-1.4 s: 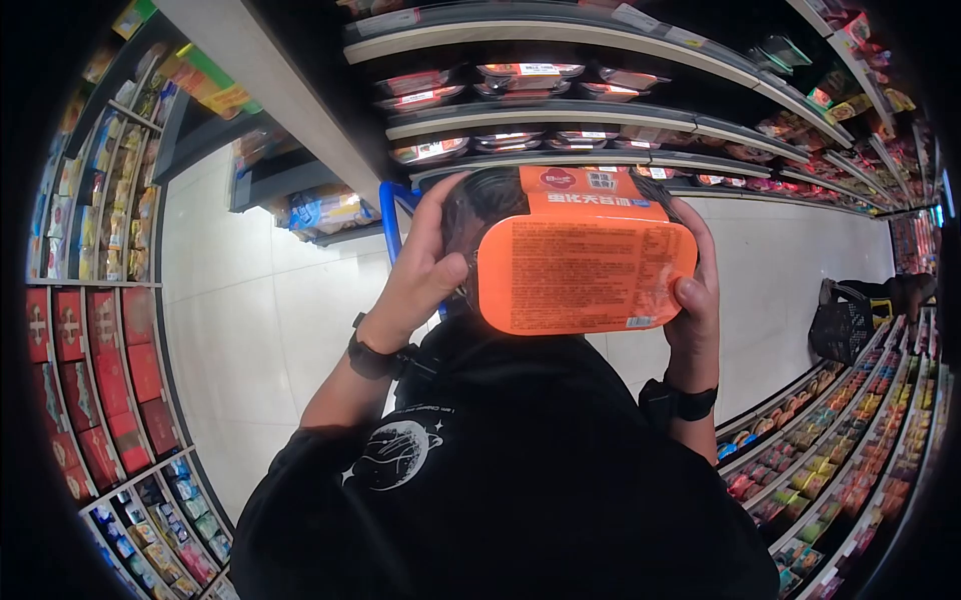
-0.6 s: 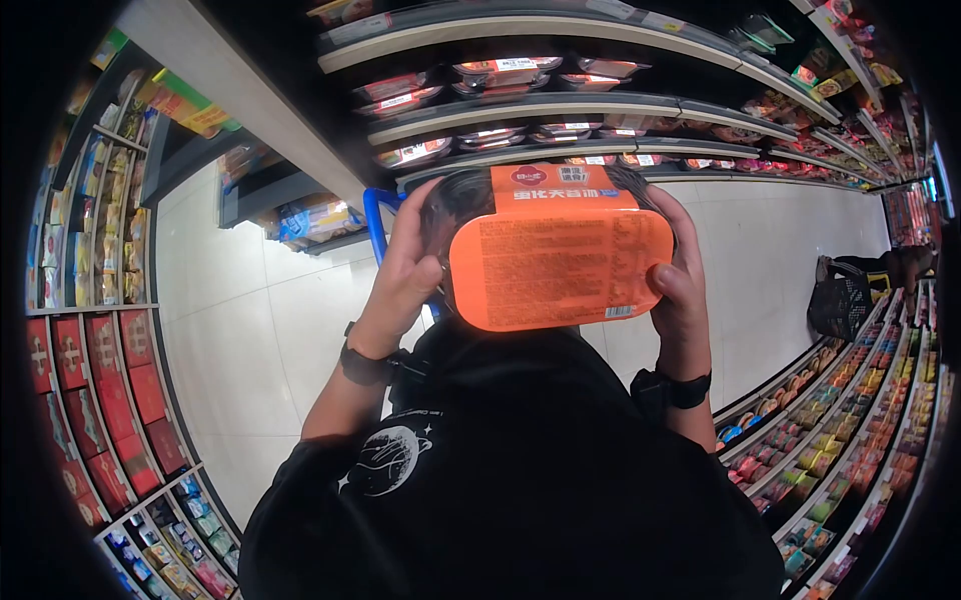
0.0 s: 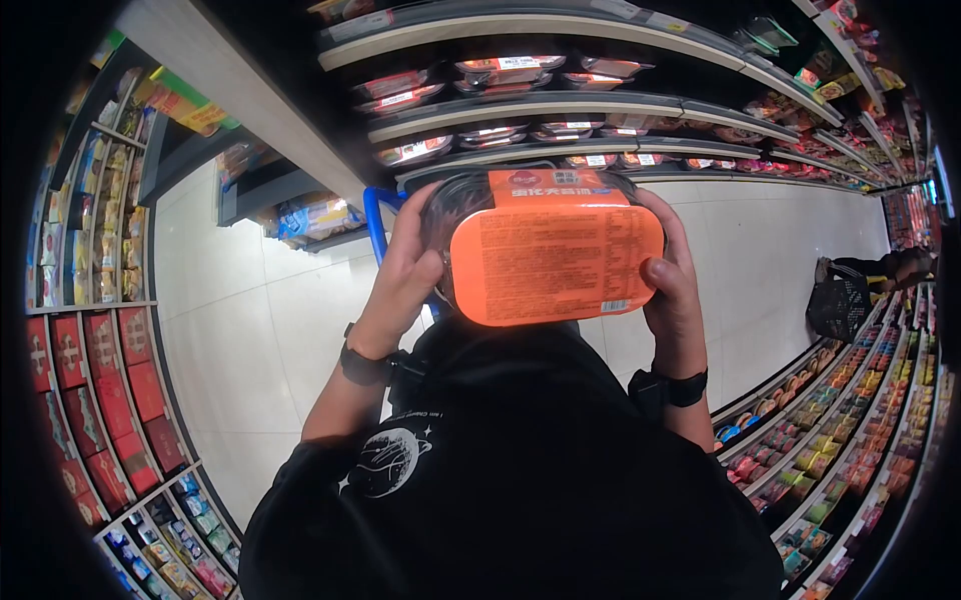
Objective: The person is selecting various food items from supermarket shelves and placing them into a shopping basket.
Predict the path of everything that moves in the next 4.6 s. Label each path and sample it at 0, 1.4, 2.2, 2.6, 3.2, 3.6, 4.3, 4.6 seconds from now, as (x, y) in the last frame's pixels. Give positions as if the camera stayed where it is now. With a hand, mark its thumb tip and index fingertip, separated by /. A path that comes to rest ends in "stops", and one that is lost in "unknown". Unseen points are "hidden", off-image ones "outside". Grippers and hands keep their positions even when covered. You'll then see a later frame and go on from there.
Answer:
orange-sleeved chicken rice meal box with blue lettering: (547, 250) (541, 254) (512, 249) (569, 241) (522, 235) (507, 227) stops
dark wheeled shopping basket with blue handle: (378, 207) (378, 207) (378, 207) (378, 207) (512, 175) (507, 183) (533, 177) (526, 190)
left hand: (436, 258)/(444, 184) (492, 354)/(509, 195) (454, 210)/(478, 207) (404, 228)/(371, 207) (399, 232)/(389, 232) stops
right hand: (651, 262)/(635, 196) (610, 218)/(578, 223) (584, 224)/(573, 199) (590, 239)/(603, 231) (529, 236)/(552, 223) (547, 233)/(552, 227) (599, 283)/(596, 282) (609, 331)/(605, 333)

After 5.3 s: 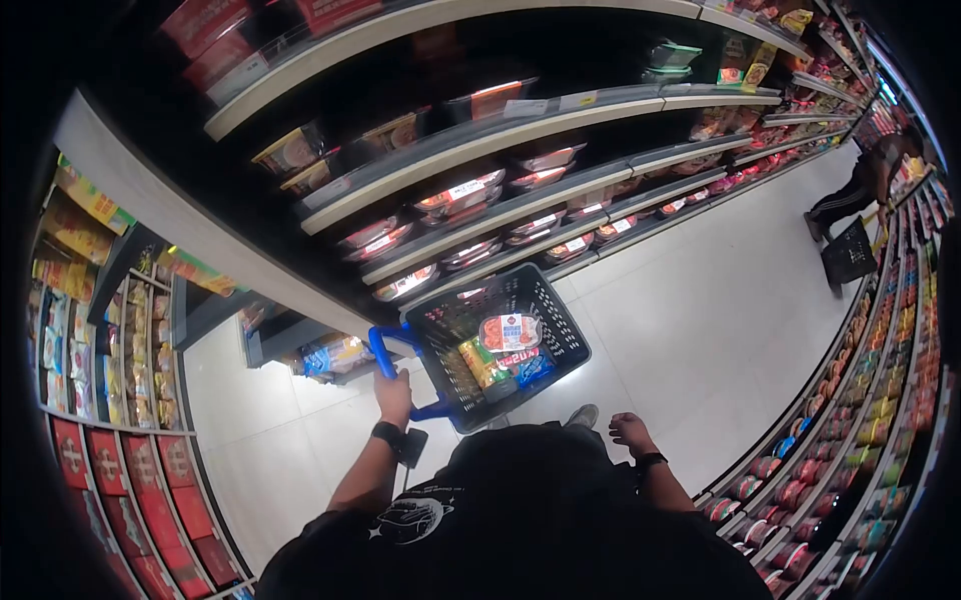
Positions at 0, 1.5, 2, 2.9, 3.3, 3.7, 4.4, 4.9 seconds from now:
orange-sleeved beef and potato meal box with red lettering: (459, 190) (460, 195) (465, 197) (638, 263) (666, 271) (676, 258) (668, 257) (674, 290)
dark wheeled shopping basket with blue handle: (494, 345) (527, 306) stops
left hand: (404, 371)/(396, 369) (426, 200)/(428, 202) (445, 203)/(444, 204) (613, 281)/(589, 256) (656, 288)/(628, 256) (633, 258)/(619, 238) (679, 253)/(658, 227) (673, 255)/(652, 258)
right hand: (612, 421)/(612, 420) (694, 440)/(691, 451) (698, 416)/(695, 423) (700, 245)/(675, 231) (724, 259)/(704, 234) (739, 244)/(713, 229) (735, 223)/(703, 224) (730, 269)/(716, 236)

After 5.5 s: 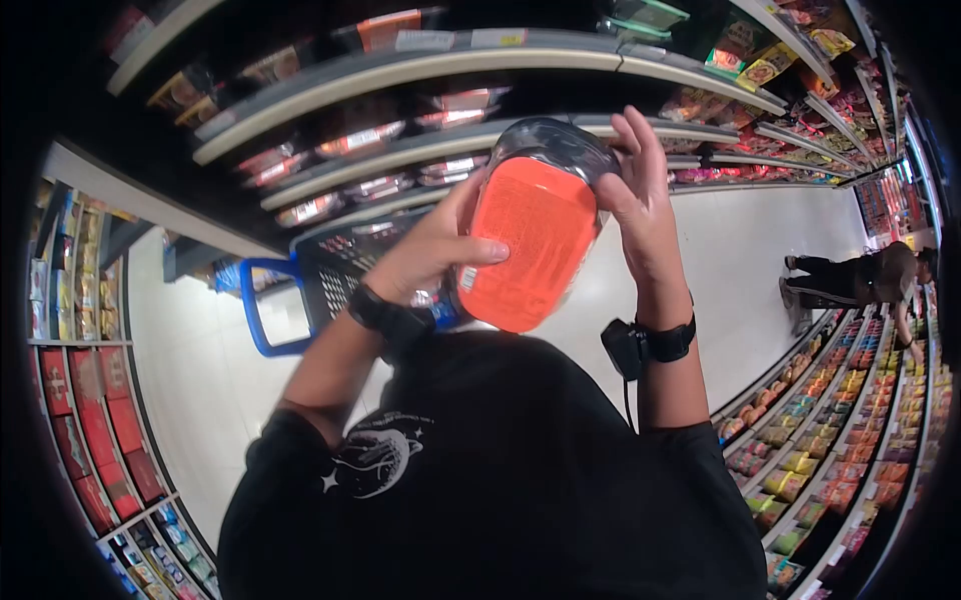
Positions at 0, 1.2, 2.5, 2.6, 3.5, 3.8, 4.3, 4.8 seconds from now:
orange-sleeved beef and potato meal box with red lettering: (533, 228) (534, 242) (457, 218) (426, 221) (385, 295) (389, 297) (394, 319) (394, 319)
dark wheeled shopping basket with blue handle: (357, 264) (357, 264) (357, 264) (357, 264) (357, 264) (357, 264) (357, 264) (388, 304)
left hand: (511, 251)/(516, 173) (501, 268)/(439, 174) (436, 241)/(411, 166) (418, 247)/(385, 183) (387, 307)/(369, 286) (391, 312)/(376, 285) (368, 327)/(366, 318) (269, 336)/(250, 326)
right hand: (597, 177)/(632, 114) (607, 305)/(587, 209) (526, 257)/(531, 191) (536, 251)/(540, 218) (550, 489)/(554, 490) (552, 489)/(552, 491) (543, 485)/(542, 486) (543, 461)/(539, 461)

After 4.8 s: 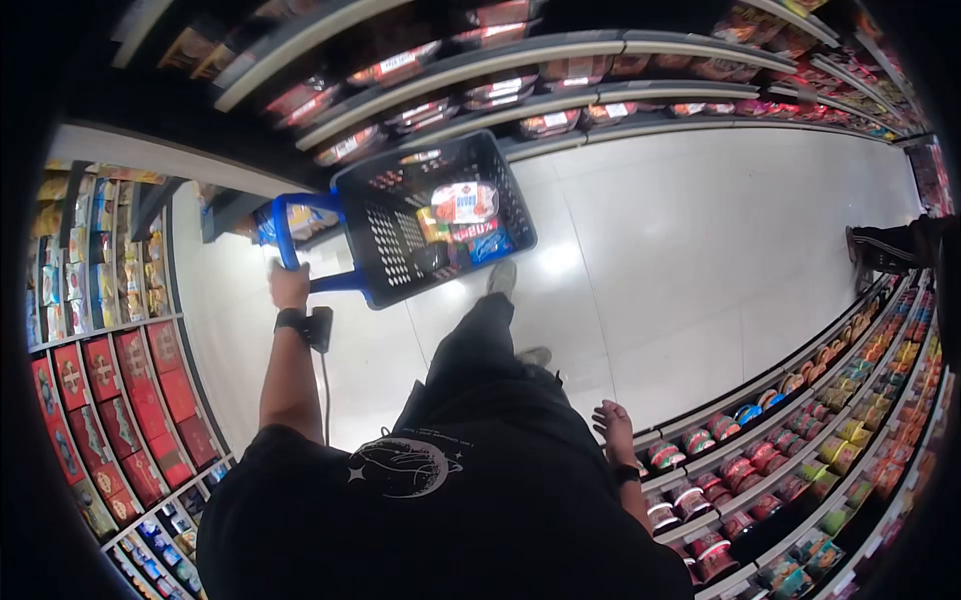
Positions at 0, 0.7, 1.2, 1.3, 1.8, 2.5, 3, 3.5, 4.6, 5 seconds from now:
green-and-white sleeved rice meal box: hidden outside outside outside outside outside outside outside (813, 114) (825, 120)
dark wheeled shopping basket with blue handle: (432, 216) (495, 214) (588, 132) (615, 128) (720, 154) (770, 118) (815, 73) stops
left hand: (305, 269)/(284, 261) (357, 252)/(338, 228) (468, 190)/(446, 173) (494, 178)/(469, 162) (593, 145)/(573, 128) (690, 117)/(669, 105) outside outside (822, 95)/(807, 69) (833, 103)/(813, 79)
right hand: (608, 402)/(602, 402) (615, 376)/(611, 375) (652, 327)/(649, 327) (660, 334)/(656, 334) (721, 353)/(715, 356) (792, 273)/(787, 277) (807, 206)/(802, 204) (798, 234)/(794, 233) (846, 124)/(833, 118) (862, 123)/(849, 119)

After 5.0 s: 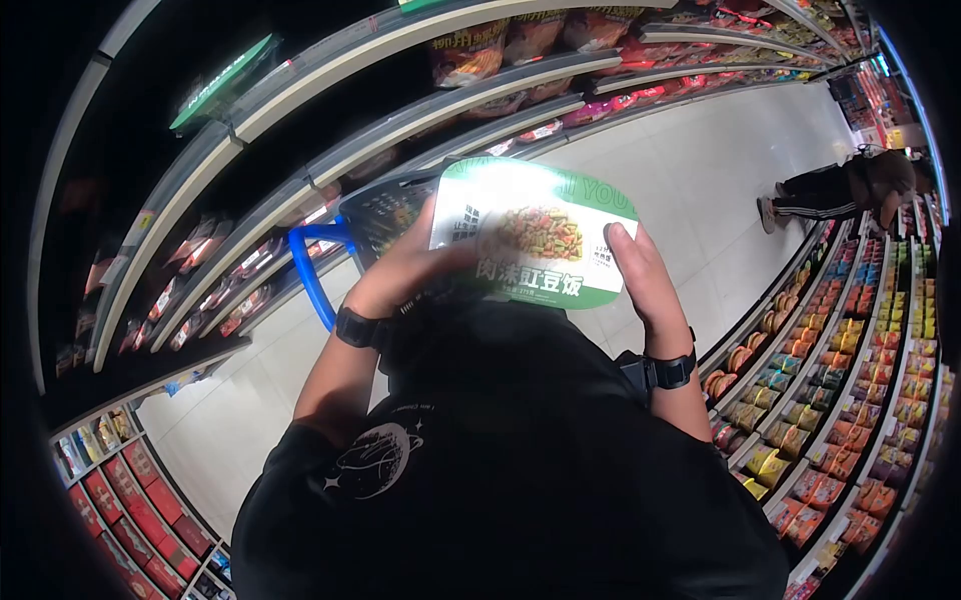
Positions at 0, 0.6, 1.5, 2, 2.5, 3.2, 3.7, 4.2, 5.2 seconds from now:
green-and-white sleeved rice meal box: (533, 232) (539, 230) (550, 236) (539, 236) (554, 204) (551, 250) (575, 233) (551, 246) (468, 258)
left hand: (472, 257)/(466, 184) (480, 262)/(466, 180) (480, 277)/(478, 184) (486, 268)/(481, 197) (504, 279)/(522, 161) (521, 201)/(534, 200) (540, 218)/(542, 202) (527, 253)/(512, 191) (467, 259)/(468, 225)
right hand: (610, 225)/(598, 205) (620, 217)/(606, 193) (643, 220)/(615, 201) (636, 217)/(610, 199) (561, 230)/(511, 246) (600, 246)/(614, 192) (613, 202)/(624, 152) (550, 231)/(560, 148) (589, 448)/(590, 444)

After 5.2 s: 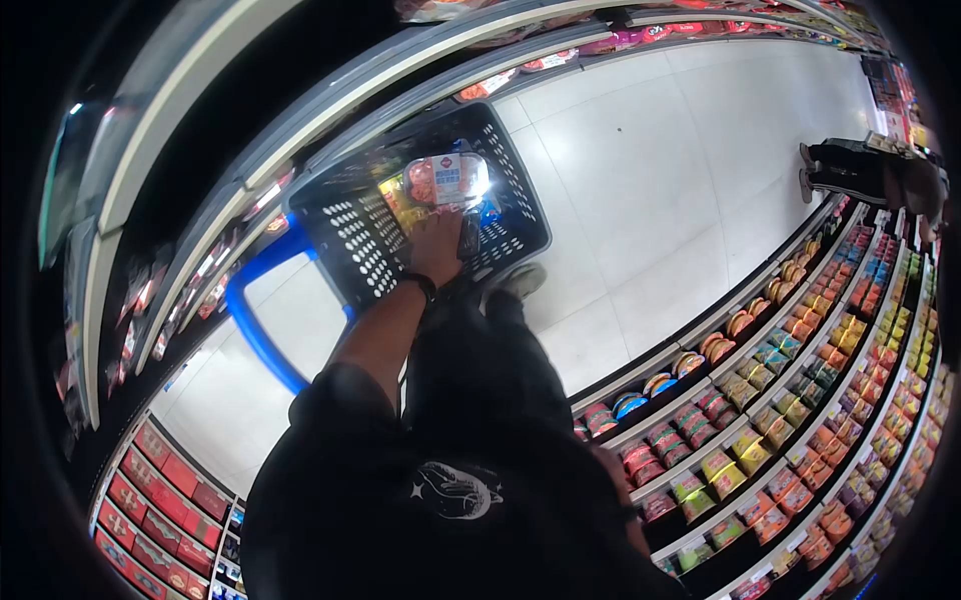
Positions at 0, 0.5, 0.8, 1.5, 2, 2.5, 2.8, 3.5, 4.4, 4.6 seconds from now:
green rice noodle pouch: hidden hidden hidden hidden hidden hidden hidden (830, 522) (782, 490) (775, 465)
left hand: (457, 260)/(457, 216) (470, 230)/(464, 195) (453, 242)/(453, 227) (313, 263)/(313, 260) unknown
right hand: (586, 459)/(587, 453) (578, 462)/(578, 459) (583, 466)/(582, 462) (612, 346)/(611, 343) (636, 380)/(631, 378) (630, 385)/(627, 383) (650, 355)/(647, 352) (763, 442)/(773, 348) (736, 470)/(758, 394) (766, 411)/(757, 353)

